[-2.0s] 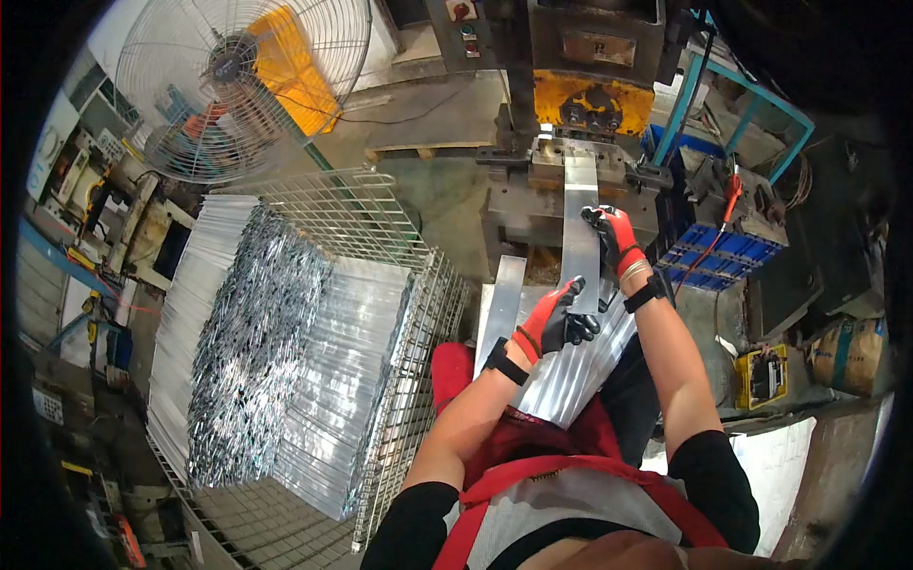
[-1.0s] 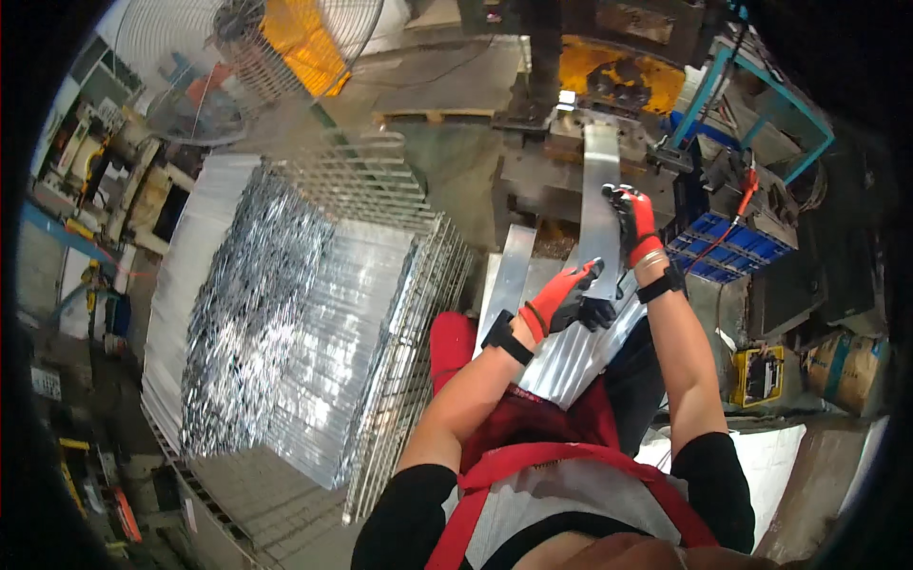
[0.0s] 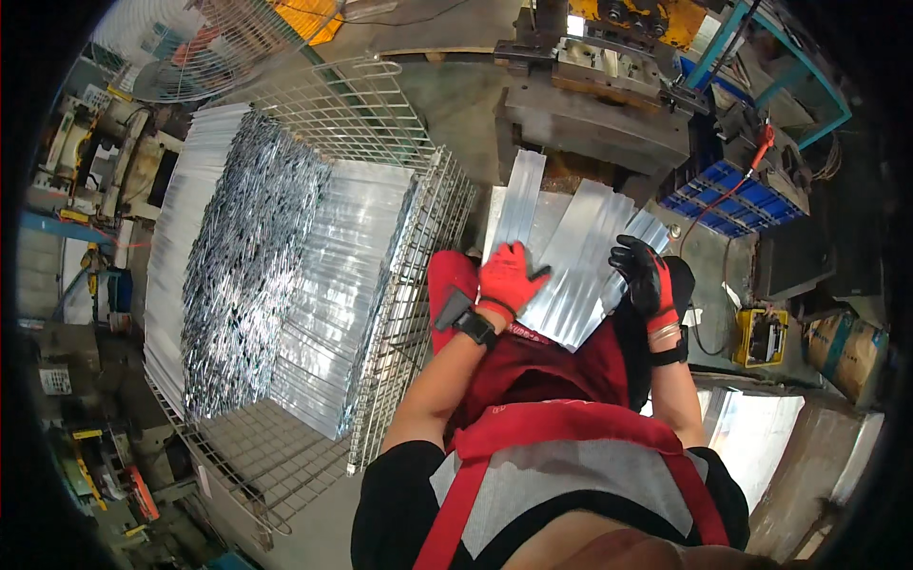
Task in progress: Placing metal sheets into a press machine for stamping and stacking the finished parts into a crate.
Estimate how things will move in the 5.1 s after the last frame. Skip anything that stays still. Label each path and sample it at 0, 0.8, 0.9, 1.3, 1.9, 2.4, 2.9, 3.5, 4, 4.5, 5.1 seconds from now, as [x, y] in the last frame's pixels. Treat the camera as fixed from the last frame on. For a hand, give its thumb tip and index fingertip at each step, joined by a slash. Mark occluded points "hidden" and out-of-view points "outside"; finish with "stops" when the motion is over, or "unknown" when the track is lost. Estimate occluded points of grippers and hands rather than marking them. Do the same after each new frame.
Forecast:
flat silver metal strip: hidden [606, 191] [603, 191] [615, 164] [606, 144] [605, 150] [605, 169] [621, 157] [605, 144] [607, 145] [606, 198]
left hand: [548, 279]/[517, 256] [591, 259]/[614, 269] [579, 226]/[616, 249] [610, 219]/[627, 243] [600, 182]/[614, 194] [599, 182]/[614, 199] [566, 236]/[556, 234] [585, 204]/[605, 216] [597, 182]/[609, 196] [599, 181]/[606, 194] [585, 249]/[581, 247]
right hand: [643, 247]/[624, 239] [625, 202]/[614, 188] [626, 188]/[622, 184] [634, 160]/[632, 155] [625, 127]/[623, 133] [624, 130]/[622, 136] [633, 173]/[648, 140] [631, 144]/[636, 154] [622, 128]/[615, 127] [623, 126]/[614, 125] [623, 200]/[623, 202]

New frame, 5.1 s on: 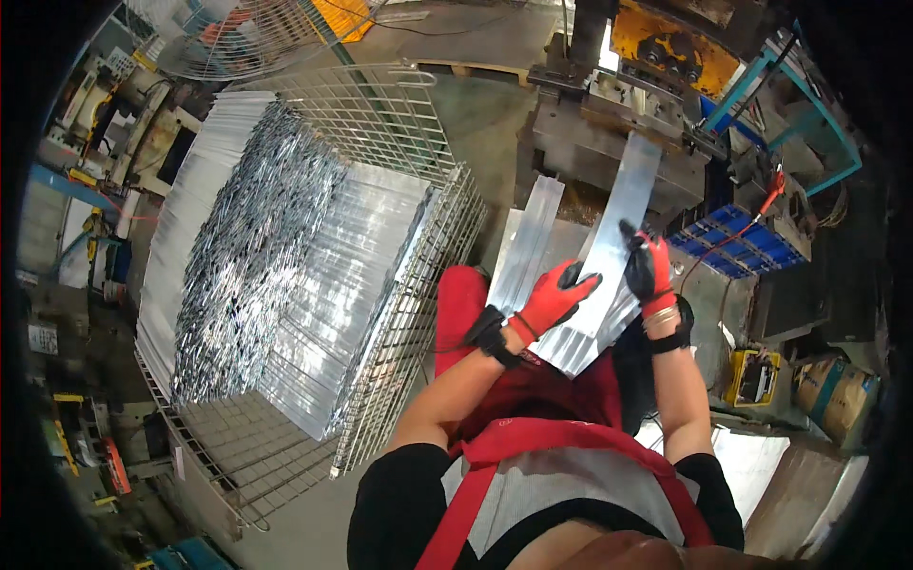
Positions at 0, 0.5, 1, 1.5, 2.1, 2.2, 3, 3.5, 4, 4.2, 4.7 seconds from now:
flat silver metal strip: [618, 231] [525, 249] [533, 259] hidden hidden hidden hidden hidden hidden hidden hidden
flat silver metal strip: hidden hidden hidden [619, 233] [621, 178] [620, 177] [622, 178] [622, 176] [600, 224] [638, 212] [623, 174]
left hand: [594, 280]/[589, 278] [517, 292]/[500, 290] [569, 336]/[553, 313] [591, 280]/[591, 281] [612, 216]/[627, 232] [610, 215]/[621, 233] [613, 217]/[621, 235] [613, 221]/[621, 236] [569, 234]/[568, 198] [571, 211]/[555, 183] [616, 218]/[627, 235]
right hand: [635, 235]/[634, 237] [633, 280]/[620, 271] [637, 284]/[624, 277] [625, 229]/[626, 238] [633, 162]/[629, 169] [632, 163]/[625, 166] [633, 165]/[626, 164] [635, 163]/[627, 163] [638, 244]/[637, 216] [647, 205]/[651, 202] [641, 154]/[635, 152]

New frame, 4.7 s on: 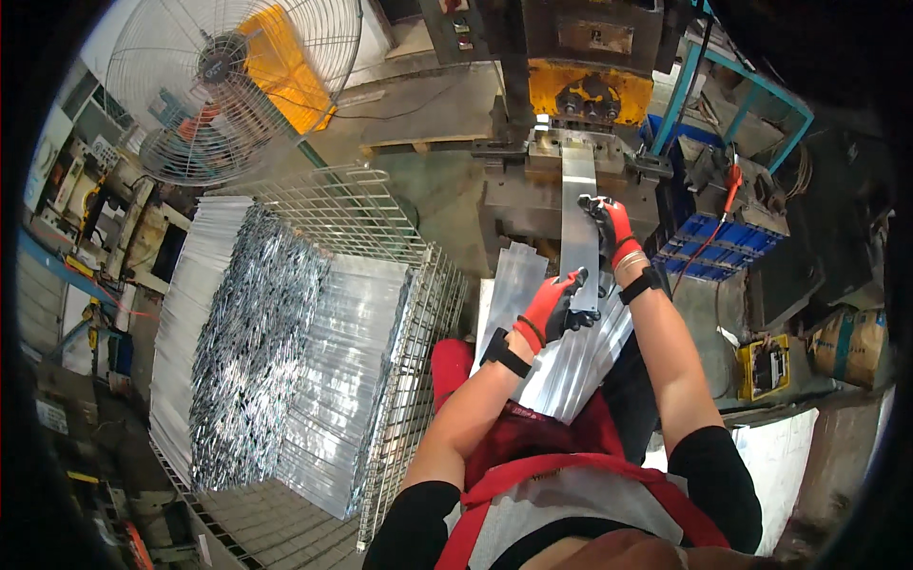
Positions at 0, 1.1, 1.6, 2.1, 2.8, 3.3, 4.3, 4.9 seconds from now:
flat silver metal strip: [579, 224] [590, 233] [531, 306] [514, 318] hidden hidden hidden hidden
left hand: [575, 269]/[589, 282] [578, 290]/[596, 290] [540, 370]/[505, 351] [551, 379]/[533, 360] [552, 367]/[535, 355] [505, 353]/[488, 326] [557, 385]/[543, 359] [560, 381]/[539, 349]
right hand: [591, 201]/[585, 200] [602, 213]/[592, 209] [600, 316]/[578, 312] [620, 330]/[597, 324] [624, 328]/[610, 320] [616, 349]/[613, 349] [604, 330]/[618, 307] [599, 340]/[606, 322]

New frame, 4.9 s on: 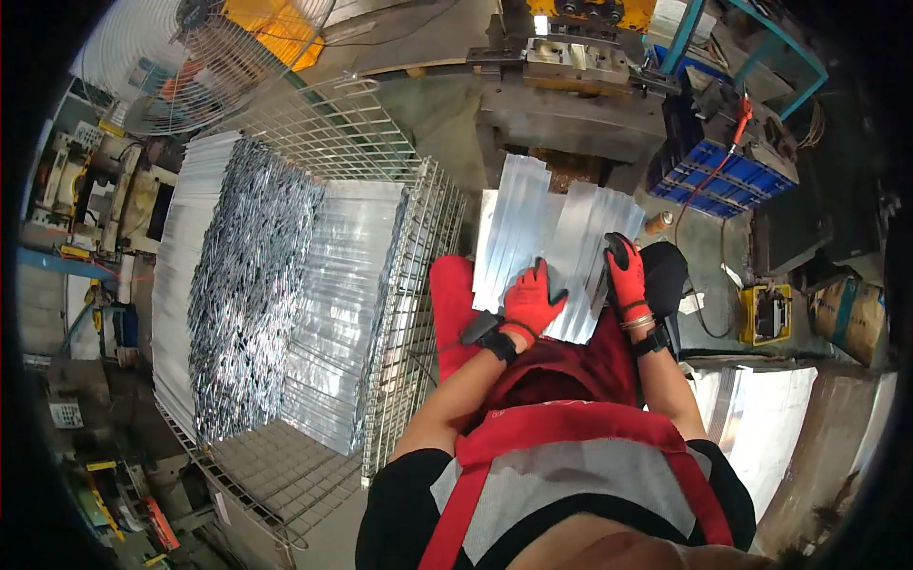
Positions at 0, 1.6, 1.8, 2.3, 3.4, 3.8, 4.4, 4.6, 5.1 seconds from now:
flat silver metal strip: hidden [582, 129] [579, 130] [582, 138] [585, 143] [582, 134] [580, 135] [595, 134] [542, 221]
left hand: [564, 296]/[542, 261] [575, 176]/[589, 178] [576, 178]/[587, 180] [575, 175]/[590, 179] [573, 197]/[597, 210] [576, 177]/[596, 184] [577, 172]/[597, 185] [588, 171]/[615, 191] [532, 263]/[524, 263]
right hand: [605, 255]/[612, 237] [592, 116]/[589, 118] [590, 118]/[583, 118] [588, 118]/[590, 122] [597, 126]/[603, 135] [595, 113]/[590, 114] [596, 110]/[589, 113] [611, 110]/[605, 110] [601, 236]/[596, 222]

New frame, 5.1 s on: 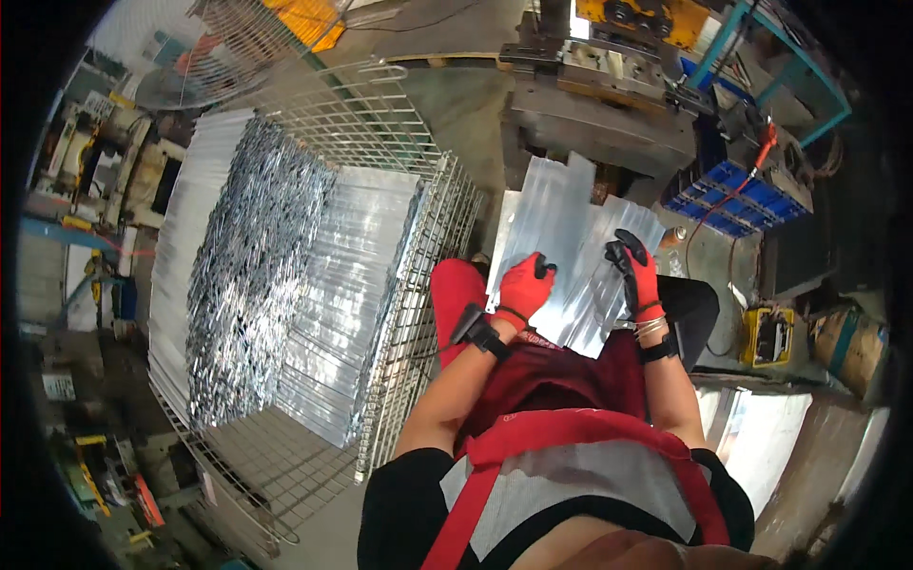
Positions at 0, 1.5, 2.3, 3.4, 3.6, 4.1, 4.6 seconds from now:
flat silver metal strip: hidden hidden hidden [628, 173] [622, 144] stops
left hand: [551, 270]/[542, 269] [590, 294]/[574, 269] [594, 306]/[582, 273] [602, 224]/[617, 229] [616, 186]/[640, 205] [599, 183]/[612, 190] [609, 185]/[618, 193]
right hand: [622, 249]/[618, 234] [646, 265]/[645, 249] [641, 261]/[634, 252] [639, 161]/[633, 166] [631, 127]/[625, 134] [623, 122]/[619, 130] [624, 126]/[617, 129]

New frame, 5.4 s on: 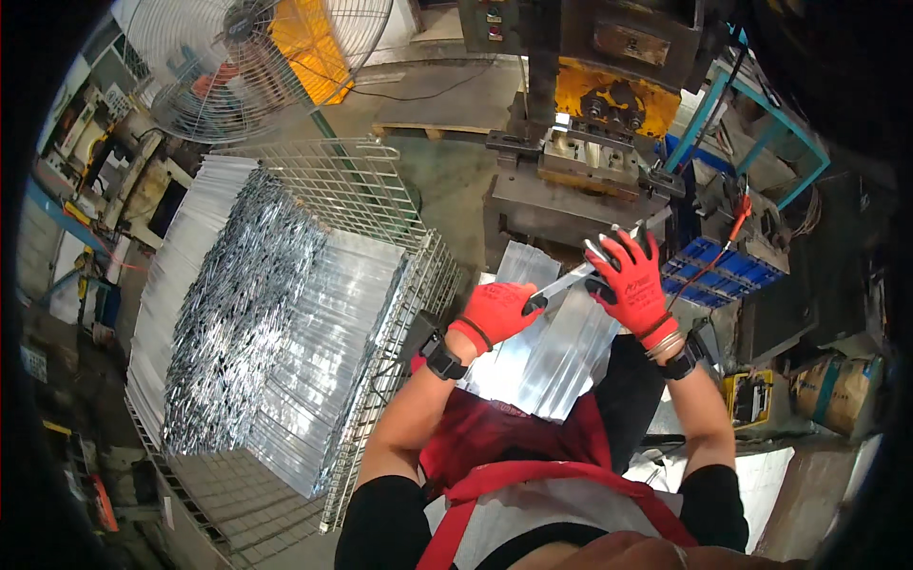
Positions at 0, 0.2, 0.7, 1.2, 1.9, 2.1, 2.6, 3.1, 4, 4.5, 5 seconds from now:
flat silver metal strip: [578, 274] [563, 255] [586, 245] [586, 229] [586, 236] [586, 232] [586, 331] [514, 315] hidden hidden hidden
flat silver metal strip: hidden hidden hidden hidden hidden hidden hidden hidden [596, 329] [590, 241] [586, 231]
left hand: [537, 311]/[532, 295] [537, 260]/[521, 214] [580, 302]/[591, 274] [571, 261]/[594, 277] [573, 277]/[583, 283] [574, 270]/[586, 275] [554, 384]/[575, 383] [525, 368]/[495, 341] [551, 369]/[570, 359] [575, 284]/[605, 308] [574, 270]/[583, 277]
right hand: [599, 289]/[592, 252] [610, 283]/[608, 264] [599, 231]/[605, 240] [605, 214]/[602, 217] [604, 216]/[601, 220] [609, 215]/[602, 216] [612, 330]/[601, 318] [608, 344]/[596, 338] [608, 333]/[580, 318] [604, 226]/[609, 238] [599, 212]/[602, 220]

